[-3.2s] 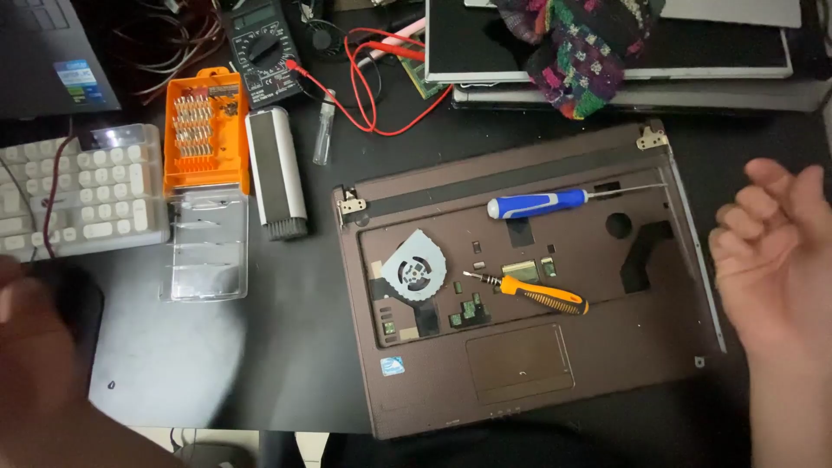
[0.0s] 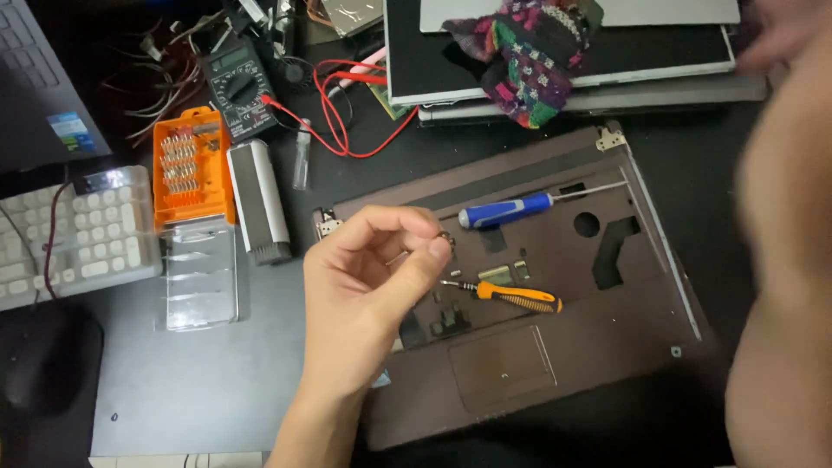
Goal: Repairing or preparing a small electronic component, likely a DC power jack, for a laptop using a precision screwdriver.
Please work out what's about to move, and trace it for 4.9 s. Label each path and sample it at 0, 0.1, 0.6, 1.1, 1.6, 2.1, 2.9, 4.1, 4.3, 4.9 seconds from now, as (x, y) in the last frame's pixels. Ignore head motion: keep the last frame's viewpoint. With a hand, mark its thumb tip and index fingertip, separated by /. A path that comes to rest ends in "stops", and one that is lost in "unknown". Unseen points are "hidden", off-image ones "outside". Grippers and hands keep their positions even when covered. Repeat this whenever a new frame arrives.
small copper wire coil component: (446, 241) (448, 243) (468, 275) (478, 305) (475, 314) (483, 323) (473, 308) (477, 326) (475, 316) (470, 296)
left hand: (444, 249)/(430, 242) (447, 253)/(433, 244) (465, 289)/(444, 277) (477, 320)/(453, 298) (475, 323)/(451, 304) (482, 332)/(461, 317) (472, 311)/(450, 324) (477, 333)/(426, 345) (475, 324)/(434, 343) (465, 305)/(428, 339)

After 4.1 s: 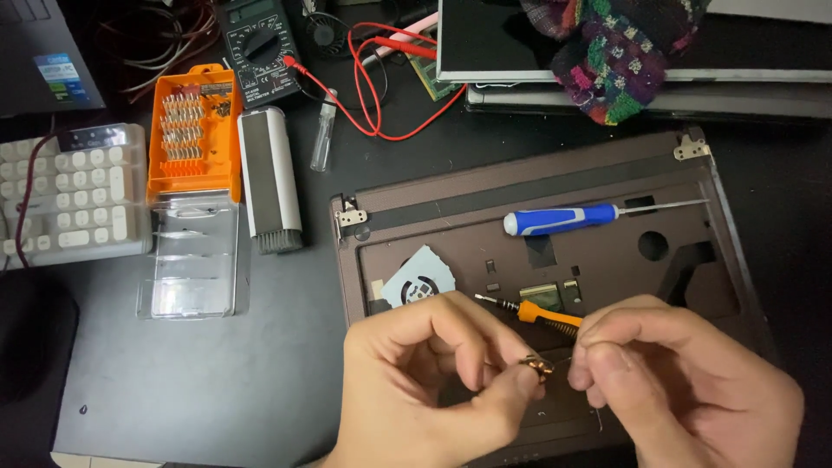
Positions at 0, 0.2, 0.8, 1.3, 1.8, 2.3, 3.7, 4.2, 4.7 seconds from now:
small copper wire coil component: (537, 367) (534, 353) (530, 327) (539, 348) (533, 342) (528, 340) (544, 369) (551, 372) (534, 348)
left hand: (539, 378)/(475, 390) (535, 364)/(485, 388) (526, 339)/(478, 382) (540, 360)/(483, 407) (531, 351)/(478, 405) (518, 358)/(459, 401) (546, 379)/(491, 421) (545, 384)/(488, 407) (532, 359)/(479, 397)
right hand: (594, 351)/(580, 349) (591, 355)/(579, 357) (602, 355)/(588, 355) (562, 346)/(551, 342) (562, 342)/(551, 348) (559, 358)/(553, 359) (597, 343)/(574, 342) (596, 346)/(577, 351) (584, 361)/(566, 372)

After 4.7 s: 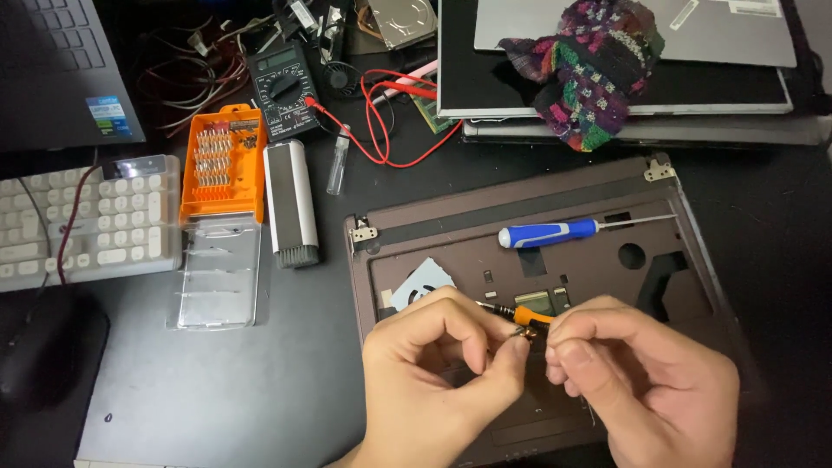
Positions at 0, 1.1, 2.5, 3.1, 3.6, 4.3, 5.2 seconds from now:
small copper wire coil component: (525, 334) (508, 328) (503, 316) (451, 286) (453, 295) (517, 340) (534, 352)
left hand: (524, 344)/(480, 375) (498, 337)/(446, 366) (500, 328)/(458, 364) (443, 303)/(418, 347) (448, 308)/(416, 356) (513, 347)/(476, 341) (533, 358)/(543, 333)
right hand: (568, 343)/(554, 356) (540, 349)/(530, 351) (585, 352)/(570, 353) (524, 380)/(518, 383) (495, 456)/(484, 441) (528, 351)/(536, 335) (548, 368)/(550, 354)

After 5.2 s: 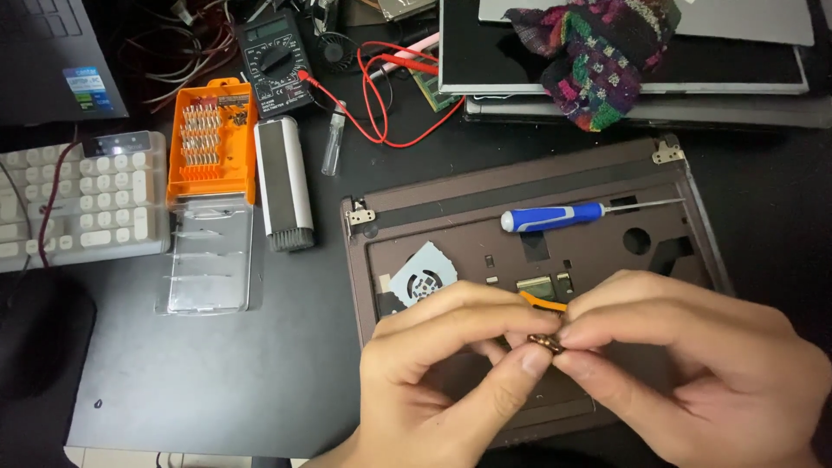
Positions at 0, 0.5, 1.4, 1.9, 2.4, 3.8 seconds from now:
small copper wire coil component: (546, 343) (541, 341) (506, 288) (500, 283) (490, 276) (505, 295)
blue-handled screwdriver: (566, 214) (566, 214) (718, 225) (746, 352) (698, 386) (631, 400)
left hand: (546, 350)/(557, 324) (551, 352)/(556, 323) (508, 302)/(519, 280) (502, 303)/(515, 275) (495, 294)/(504, 271) (459, 304)/(491, 285)
right hand: (559, 359)/(561, 345) (549, 352)/(557, 339) (671, 221)/(679, 197) (782, 399)/(713, 311) (765, 418)/(677, 351) (584, 384)/(566, 384)

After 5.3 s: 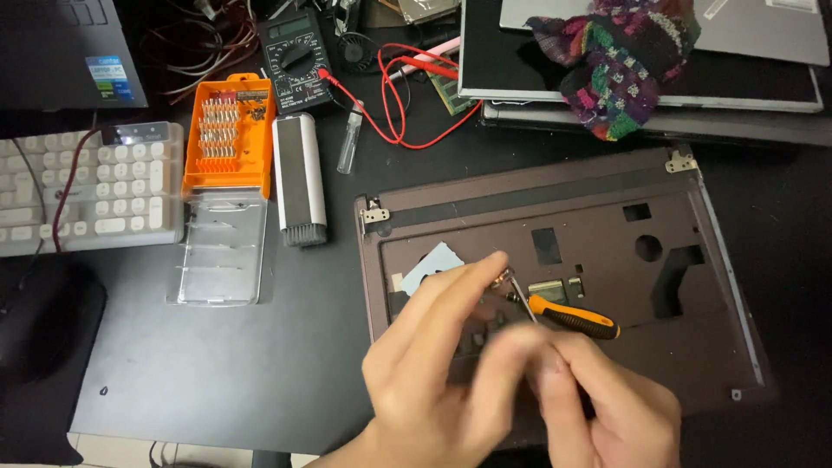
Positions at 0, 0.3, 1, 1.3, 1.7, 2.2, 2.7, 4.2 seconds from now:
small copper wire coil component: (502, 279) (494, 282) (484, 283) (473, 284) (462, 285) (455, 290) (475, 280) (488, 313)
blue-handled screwdriver: (546, 341) (532, 330) (523, 337) (511, 337) (497, 343) (504, 342) (511, 341) (696, 342)
left hand: (515, 319)/(494, 265) (524, 303)/(500, 265) (502, 296)/(501, 264) (487, 291)/(493, 269) (476, 290)/(487, 277) (466, 290)/(482, 284) (473, 301)/(481, 273) (487, 321)/(516, 346)
right hand: (552, 351)/(516, 360) (547, 338)/(523, 322) (531, 341)/(514, 316) (516, 341)/(498, 326) (502, 343)/(490, 327) (476, 347)/(478, 318) (513, 358)/(483, 327) (686, 310)/(637, 243)

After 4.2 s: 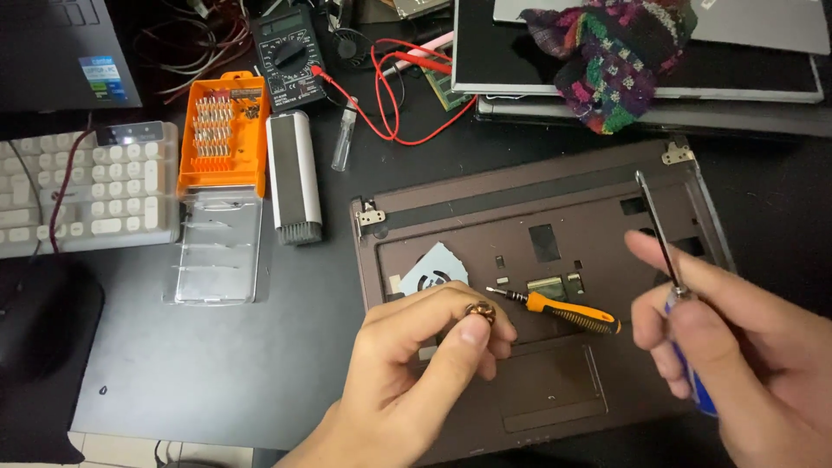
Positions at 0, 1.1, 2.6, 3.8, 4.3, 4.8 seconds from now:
small copper wire coil component: (480, 312) (374, 281) (464, 278) (515, 305) (526, 312) (536, 323)
blue-handled screwdriver: (688, 341) (611, 179) (570, 210) stops
left hand: (478, 320)/(508, 345) (375, 280)/(406, 337) (458, 288)/(495, 298) (516, 318)/(551, 303) (525, 327)/(561, 307) (530, 332)/(540, 317)
right hand: (683, 308)/(633, 240) (587, 198)/(582, 142) (749, 265)/(756, 222) (544, 330)/(542, 276) (544, 321)/(541, 296) (560, 322)/(554, 317)

